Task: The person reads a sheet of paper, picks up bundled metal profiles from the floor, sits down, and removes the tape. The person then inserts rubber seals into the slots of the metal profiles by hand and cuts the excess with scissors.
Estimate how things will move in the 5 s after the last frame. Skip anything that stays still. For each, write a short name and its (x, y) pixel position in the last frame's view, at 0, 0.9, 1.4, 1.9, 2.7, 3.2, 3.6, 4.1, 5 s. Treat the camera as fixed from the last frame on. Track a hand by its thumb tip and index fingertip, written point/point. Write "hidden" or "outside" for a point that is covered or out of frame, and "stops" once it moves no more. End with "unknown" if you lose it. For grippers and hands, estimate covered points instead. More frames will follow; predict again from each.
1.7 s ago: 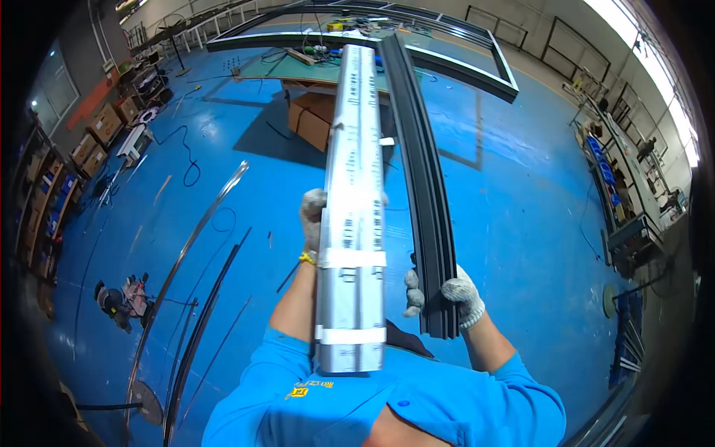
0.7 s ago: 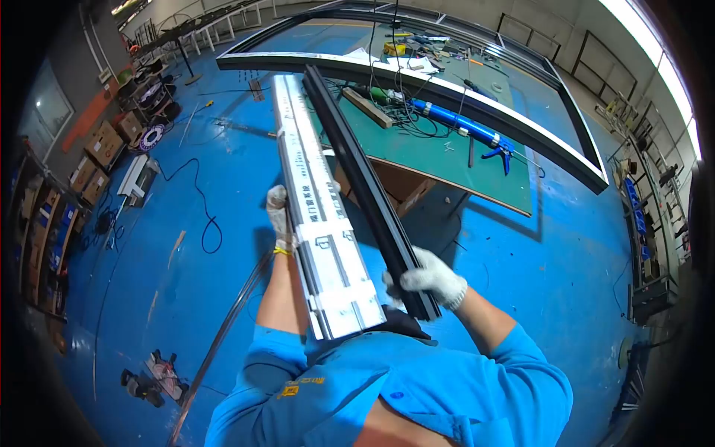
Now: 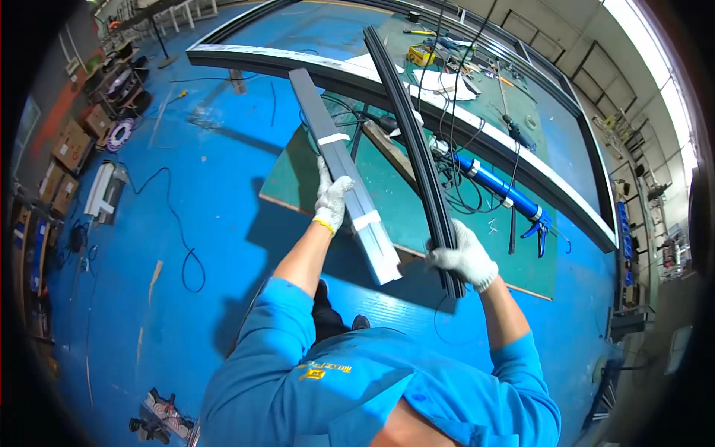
silver film-wrapped profile bundle: (344, 179) (280, 116) hidden hidden hidden hidden hidden hidden hidden
bundle of black metal profiles: (419, 162) (210, 150) (121, 178) (80, 232) (60, 281) (47, 270) (50, 274) (92, 273) (120, 278)
strip of white tape: (417, 118) (171, 122) (89, 166) (56, 210) (38, 262) (30, 247) (33, 255) (62, 261) (88, 241)
left hand: (347, 180)/(324, 158) (172, 138)/(188, 134) (91, 167)/(98, 166) (54, 197)/(59, 195) (34, 239)/(37, 242) (27, 228)/(29, 229) (29, 242)/(31, 244) (63, 261)/(66, 262) (95, 258)/(100, 259)
right hand: (432, 256)/(435, 235) (243, 195)/(240, 162) (96, 148)/(93, 139) (56, 167)/(55, 166) (33, 182)/(31, 180) (27, 223)/(24, 227) (29, 241)/(27, 247) (58, 256)/(60, 257) (84, 252)/(84, 254)

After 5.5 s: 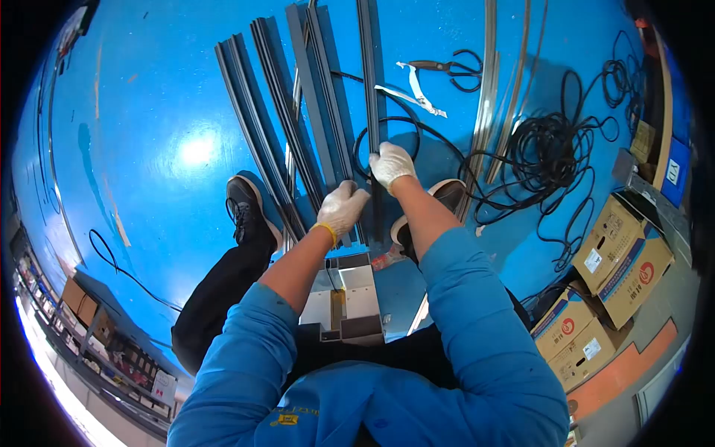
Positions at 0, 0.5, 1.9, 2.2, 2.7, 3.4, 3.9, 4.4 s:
black metal profile: (372, 112) (279, 96) hidden hidden hidden hidden hidden hidden
long black rubber seal: (544, 153) (543, 151) (586, 272) (588, 297) (568, 347) (570, 327) (565, 338) (555, 375)
strip of white tape: (394, 94) (304, 59) (208, 440) outside hidden hidden outside hidden
left hand: (363, 191)/(352, 187) (310, 141)/(308, 149) outside unknown
right hand: (372, 154)/(382, 153) (394, 109)/(406, 103) (400, 444)/(402, 426) outside outside outside outside unknown

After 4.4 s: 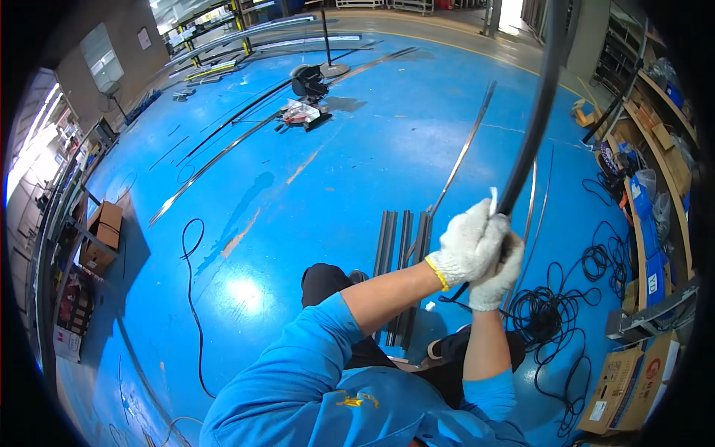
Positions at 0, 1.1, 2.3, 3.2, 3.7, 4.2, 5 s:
black metal profile: (525, 162) (499, 154) hidden (527, 139) (523, 160) (383, 188) (365, 248)
long black rubber seal: (542, 316) (573, 319) hidden (569, 331) (536, 314) stops
strip of white tape: (494, 200) (479, 195) hidden (501, 187) (497, 209) (387, 182) hidden
right hand: (506, 237)/(503, 230) (507, 200)/(511, 217) unknown

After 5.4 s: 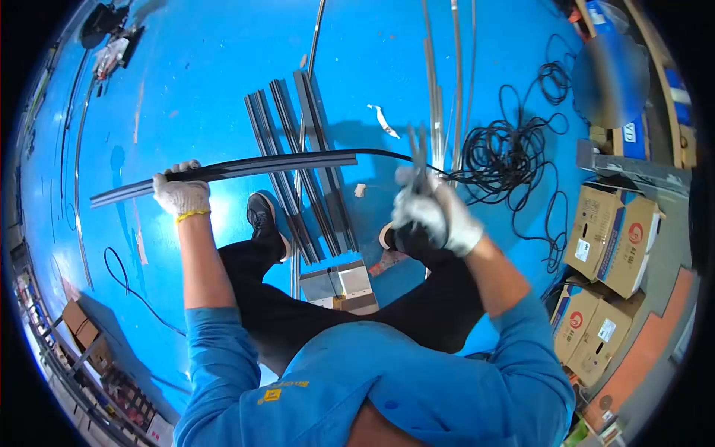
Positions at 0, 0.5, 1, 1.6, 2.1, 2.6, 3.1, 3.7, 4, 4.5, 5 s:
black metal profile: (221, 172) (217, 243) (134, 233) (225, 169) stops
black metal profile: hidden hidden hidden (324, 146) (324, 146) (324, 146) (324, 146) (327, 134) (335, 145) (281, 147) (233, 191)
dark gray metal profile: (321, 168) (321, 168) (321, 168) (321, 168) (321, 168) (321, 168) (321, 168) (321, 168) (310, 142) (323, 199) (323, 199)
long black rubber seal: (503, 156) (503, 156) (503, 156) (503, 156) (503, 156) (503, 156) (503, 156) (491, 149) (492, 153) (512, 155) (517, 191)
black-handled scissors: (421, 179) (394, 272) (382, 228) (401, 118) (415, 125) stops
strip of white tape: hidden hidden (95, 261) (207, 189) (293, 142) (352, 157) (390, 132) stops
left hand: (155, 173)/(168, 173) (146, 258)/(162, 258) (98, 228)/(111, 226) (210, 191)/(200, 195) (285, 144)/(296, 153) (334, 130)/(363, 146) (332, 165)/(341, 173) (337, 145)/(328, 144) (323, 153)/(315, 141) (224, 162)/(208, 159) unknown
right hand: (409, 199)/(400, 179) (395, 262)/(375, 252) (369, 227)/(378, 225) (389, 133)/(395, 127) (324, 142)/(326, 137) (351, 142)/(353, 141) (382, 113)/(390, 105) (351, 149)/(355, 150) (341, 163)/(347, 162) (328, 131)/(340, 126) unknown

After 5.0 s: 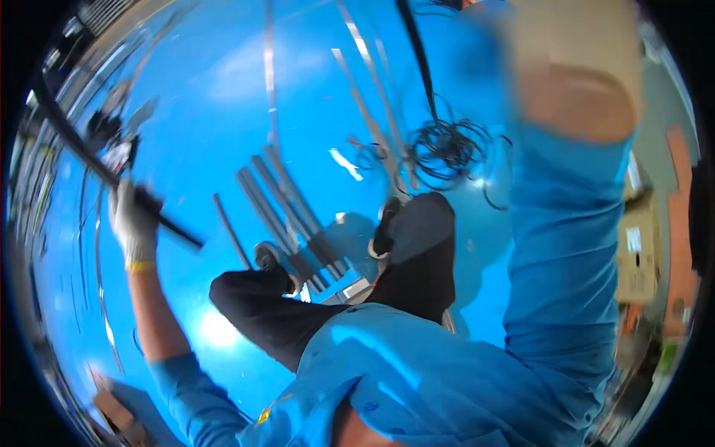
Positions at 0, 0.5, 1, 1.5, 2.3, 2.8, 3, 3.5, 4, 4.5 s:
black metal profile: (230, 173) (168, 171) (198, 151) (221, 124) (236, 105) (250, 45) outside outside outside (98, 33)
long black rubber seal: (431, 143) (437, 160) (441, 157) (443, 156) (443, 160) (438, 177) (465, 171) (476, 175) (464, 169) (441, 196)

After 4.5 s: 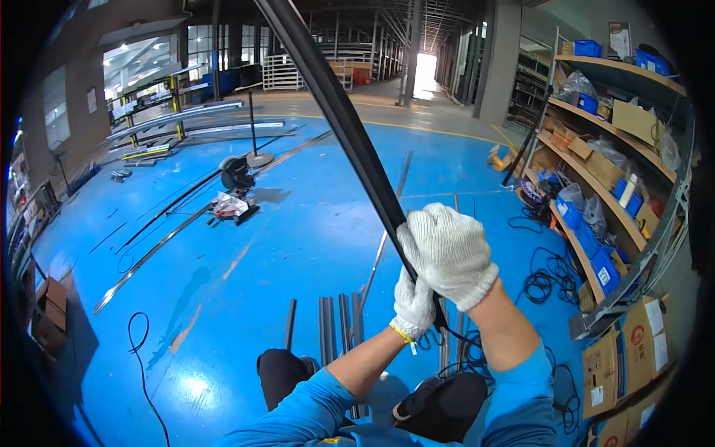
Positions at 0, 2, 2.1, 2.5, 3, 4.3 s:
black metal profile: (369, 168) hidden hidden (329, 325) (347, 297) (268, 305)
black-handled scissors: (428, 332) (428, 332) (428, 332) (428, 330) (435, 326) (393, 360)

